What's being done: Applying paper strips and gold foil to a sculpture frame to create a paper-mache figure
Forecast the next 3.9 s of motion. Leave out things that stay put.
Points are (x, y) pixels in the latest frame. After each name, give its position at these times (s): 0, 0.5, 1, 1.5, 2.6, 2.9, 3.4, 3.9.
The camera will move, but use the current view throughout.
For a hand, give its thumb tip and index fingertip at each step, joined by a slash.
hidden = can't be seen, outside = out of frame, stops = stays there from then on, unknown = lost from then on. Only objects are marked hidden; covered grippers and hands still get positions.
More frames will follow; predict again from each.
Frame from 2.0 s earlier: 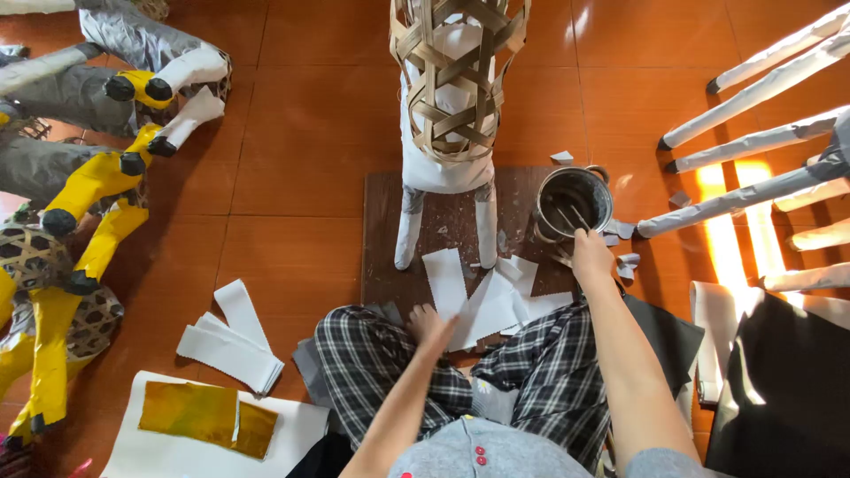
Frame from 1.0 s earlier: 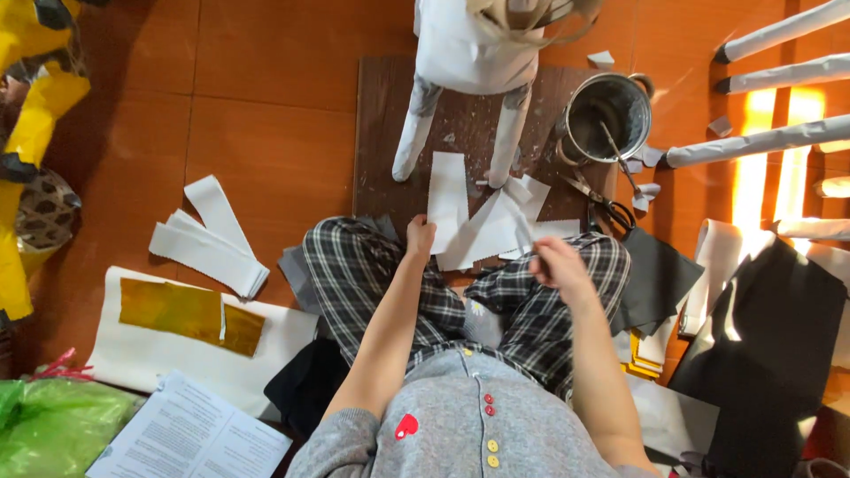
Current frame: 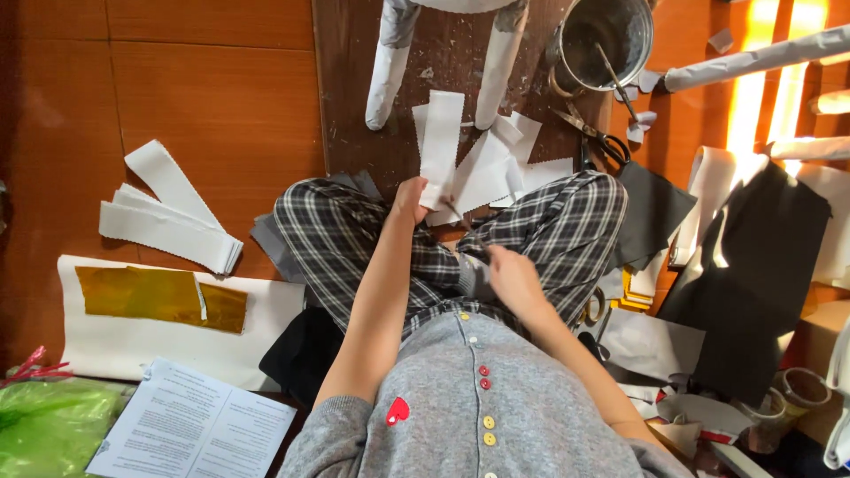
thin glue brush: (464, 223) (483, 208) (479, 164) (587, 88) (602, 91) stops
smooth gold foil sheet: (138, 293) (138, 293) (138, 293) (138, 293) (147, 297) (158, 304) (150, 308) (150, 288)
left hand: (428, 181)/(426, 184) (431, 179)/(426, 182) (436, 204)/(434, 200) (378, 204)/(362, 187) (183, 305)/(185, 306) (203, 297)/(212, 314) (192, 312)/(195, 327) (122, 288)/(135, 283)
right hand: (491, 267)/(484, 259) (509, 250)/(500, 223) (484, 195)/(480, 168) (599, 114)/(597, 97) (563, 169)/(572, 173) (564, 173)/(568, 178) (570, 170)/(570, 177) (515, 185)/(510, 162)

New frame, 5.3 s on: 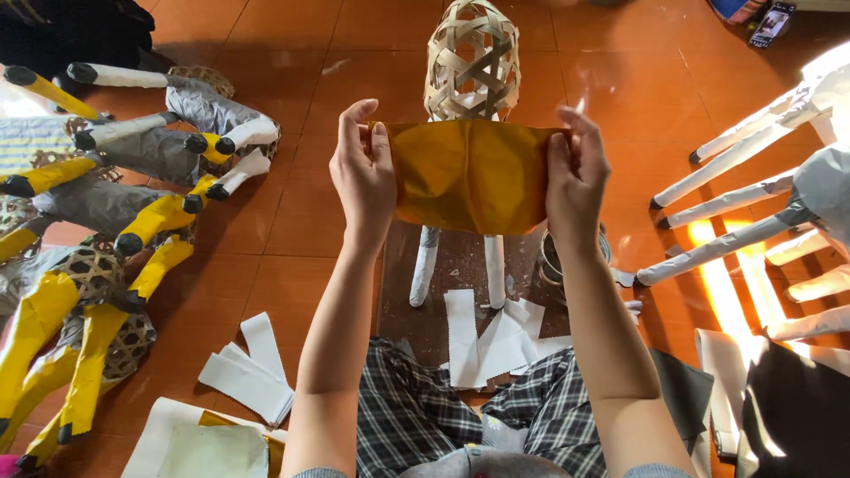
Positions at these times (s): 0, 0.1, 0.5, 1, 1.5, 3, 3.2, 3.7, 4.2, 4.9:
woven bamboo animal frame with white paper body: (470, 113) (470, 113) (470, 113) (473, 135) (477, 136) (402, 141) (396, 141) (388, 210) (395, 225) (408, 224)
smooth gold foil sheet: (469, 177) (473, 176) (474, 183) (471, 179) (474, 180) (376, 124) (366, 127) (395, 252) (419, 277) (442, 269)
left hand: (374, 129)/(371, 108) (381, 126)/(381, 105) (422, 137)/(422, 116) (444, 143)/(445, 121) (441, 133)/(402, 103) (320, 82)/(352, 81) (308, 86)/(352, 84) (332, 229)/(365, 201) (370, 270)/(385, 241) (398, 273)/(389, 245)
right hand: (561, 139)/(558, 112) (550, 138)/(559, 106) (519, 144)/(536, 108) (485, 143)/(514, 114) (505, 141)/(533, 99) (412, 159)/(414, 110) (399, 170)/(407, 118) (407, 288)/(441, 224) (434, 291)/(428, 286) (439, 269)/(450, 264)

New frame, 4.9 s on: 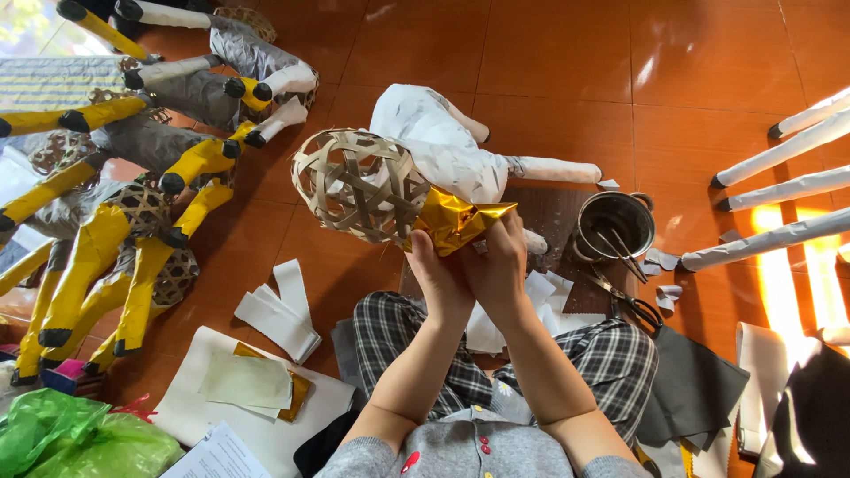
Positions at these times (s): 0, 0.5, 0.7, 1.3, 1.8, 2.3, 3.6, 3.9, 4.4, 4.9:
woven bamboo animal frame with white paper body: (428, 173) (434, 165) (435, 163) (421, 151) (422, 151) (409, 147) (419, 142) (415, 111) (487, 103) (509, 129)
smooth gold foil sheet: (456, 220) (466, 217) (463, 216) (444, 202) (447, 203) (419, 196) (427, 187) (397, 141) (492, 135) (507, 165)
left hand: (415, 224)/(411, 196) (422, 218)/(410, 193) (423, 211)/(416, 191) (396, 198)/(398, 167) (398, 201)/(399, 174) (380, 195)/(403, 174) (398, 181)/(407, 161) (360, 123)/(390, 116) (469, 102)/(489, 96) (474, 186)/(476, 148)
right hand: (459, 225)/(471, 220) (498, 274)/(476, 267) (511, 244)/(490, 258) (443, 223)/(450, 214) (443, 201)/(456, 179) (450, 201)/(459, 186) (451, 192)/(437, 130) (445, 173)/(443, 144) (478, 16)/outside (511, 51)/outside

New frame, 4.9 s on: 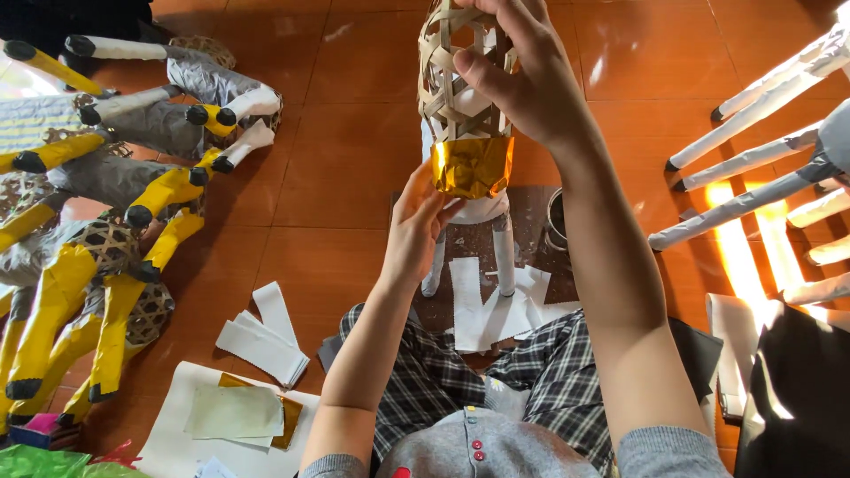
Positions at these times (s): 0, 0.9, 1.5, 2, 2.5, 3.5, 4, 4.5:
left hand: (442, 188)/(441, 153) (450, 190)/(446, 166) (444, 186)/(456, 177) (454, 191)/(456, 191) (459, 200)/(457, 191) (465, 194)/(467, 184) (467, 194)/(478, 178) (455, 178)/(463, 162)
right hand: (458, 57)/(456, 9) (449, 55)/(459, 46) (447, 59)/(453, 43) (446, 58)/(449, 27) (451, 60)/(450, 17) (457, 62)/(454, 14) (453, 62)/(452, 17) (480, 205)/(476, 211)

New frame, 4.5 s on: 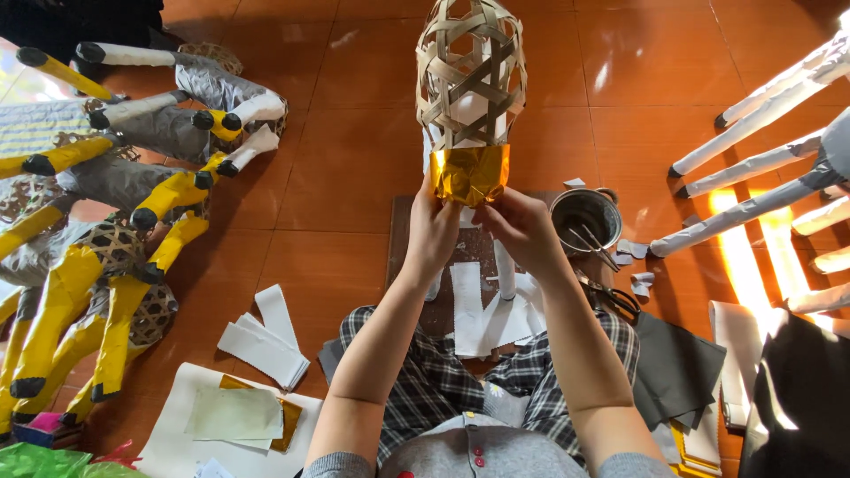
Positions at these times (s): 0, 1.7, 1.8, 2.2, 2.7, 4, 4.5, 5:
woven bamboo animal frame with white paper body: (469, 137) (471, 141) (467, 139) (464, 138) (456, 142) (368, 215) stops
left hand: (455, 182)/(463, 166) (453, 123)/(505, 127) (455, 120)/(505, 122) (406, 127)/(431, 103) (433, 129)/(432, 108) outside outside outside

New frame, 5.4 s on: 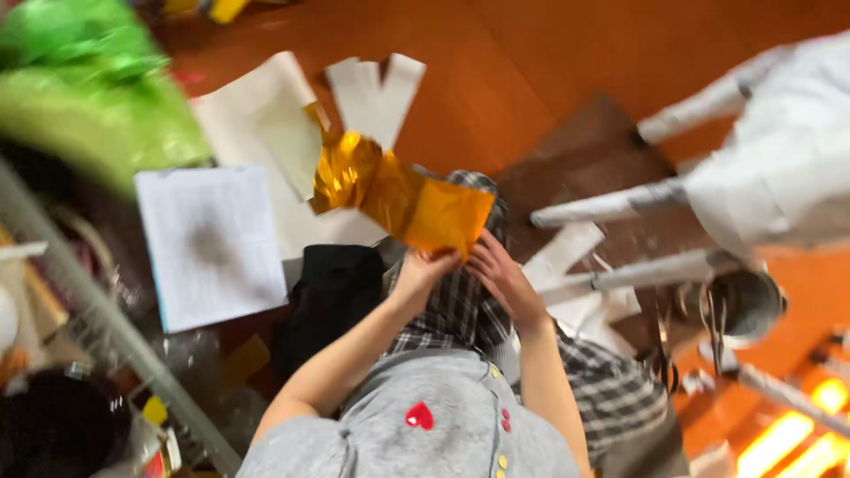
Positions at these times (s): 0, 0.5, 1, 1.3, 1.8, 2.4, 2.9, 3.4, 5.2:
thin glue brush: (708, 325) (708, 325) (708, 325) (708, 325) (708, 325) (708, 325) (708, 325) (708, 325) (726, 321)
long crinkled gold foil sheet: (398, 197) (467, 242) (481, 256) (473, 264) (469, 265) (481, 269) (484, 273) (487, 270) hidden
left hand: (467, 251)/(460, 248) (404, 216)/(397, 211) (439, 229)/(431, 192) (440, 249)/(443, 221) (462, 235)/(463, 232) (475, 234)/(473, 236) (463, 235)/(461, 232) (461, 238)/(457, 227) unknown
right hand: (484, 261)/(484, 231) (509, 265)/(530, 288) (542, 265)/(576, 244) (459, 239)/(467, 220) (463, 239)/(467, 236) (478, 237)/(476, 239) (477, 240)/(479, 241) (486, 236)/(490, 236) (698, 347)/(705, 348)

